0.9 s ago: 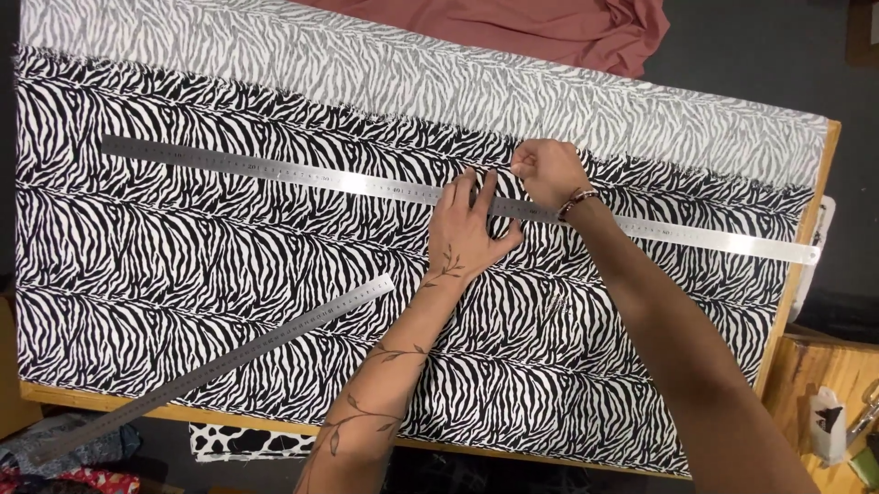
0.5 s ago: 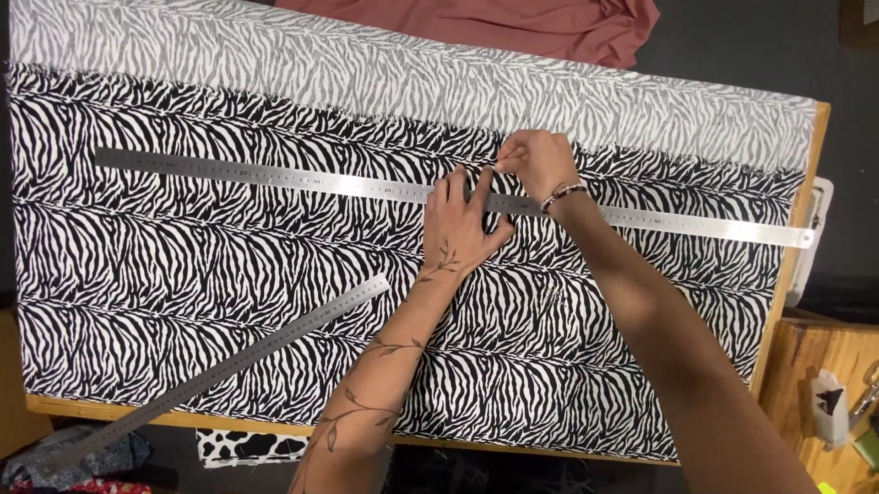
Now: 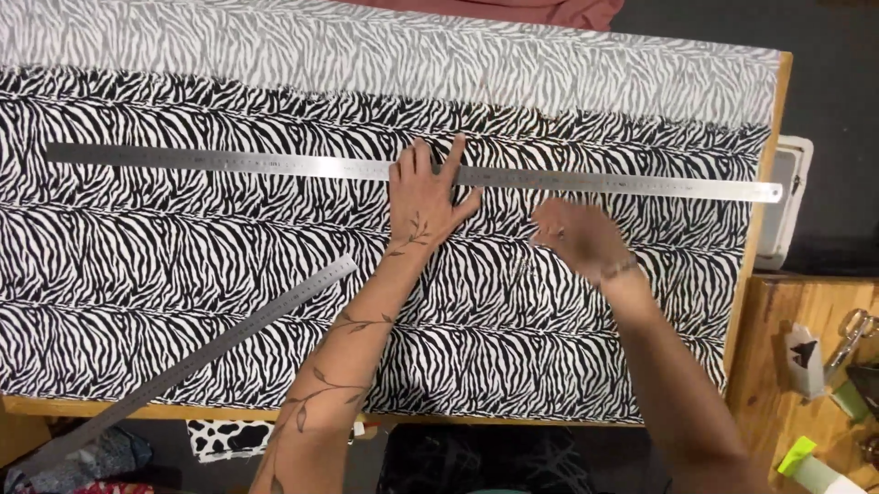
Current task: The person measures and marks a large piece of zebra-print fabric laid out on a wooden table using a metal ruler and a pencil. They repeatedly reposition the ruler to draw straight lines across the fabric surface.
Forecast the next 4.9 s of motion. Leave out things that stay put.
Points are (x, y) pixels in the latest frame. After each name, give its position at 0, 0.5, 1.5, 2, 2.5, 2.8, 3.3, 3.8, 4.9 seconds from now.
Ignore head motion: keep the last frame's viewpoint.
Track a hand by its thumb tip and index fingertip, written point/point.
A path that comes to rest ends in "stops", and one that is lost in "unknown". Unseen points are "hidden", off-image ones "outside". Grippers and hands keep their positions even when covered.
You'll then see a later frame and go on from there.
small sewing pin: hidden hidden (282, 211) (251, 185) (261, 202) (277, 163) (337, 130) (350, 129) (342, 130)
left hand: (479, 188)/(459, 136) (396, 324)/(365, 297) (356, 381)/(322, 344) (359, 409)/(345, 369) (274, 241)/(277, 204) (253, 131)/(290, 132) (315, 151)/(317, 134) (313, 157)/(303, 130) (338, 183)/(298, 136)
right hand: (530, 237)/(535, 221) (537, 266)/(541, 265) (291, 215)/(285, 207) (257, 193)/(257, 197) (259, 189)/(267, 198) (283, 162)/(287, 162) (345, 126)/(347, 124) (360, 134)/(363, 134) (345, 126)/(345, 127)

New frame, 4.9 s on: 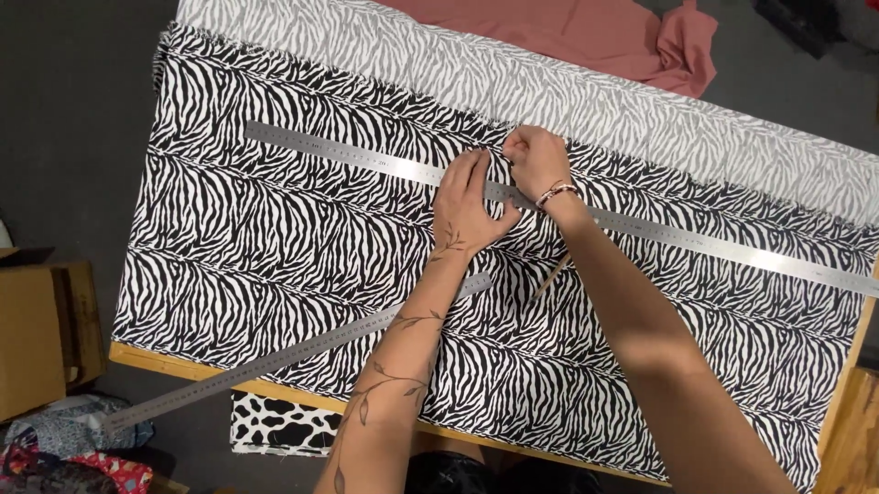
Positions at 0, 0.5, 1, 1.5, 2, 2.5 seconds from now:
small sewing pin: hidden hidden hidden hidden (482, 188) (410, 123)
left hand: (508, 203)/(489, 154) (519, 201)/(500, 148) (520, 190)/(507, 147) (431, 154)/(417, 128) (421, 159)/(398, 128) (413, 156)/(381, 121)
right hand: (506, 152)/(506, 153) (532, 146)/(548, 131) (656, 316)/(660, 296) (650, 310)/(645, 303) (481, 184)/(486, 174) (418, 123)/(414, 122)

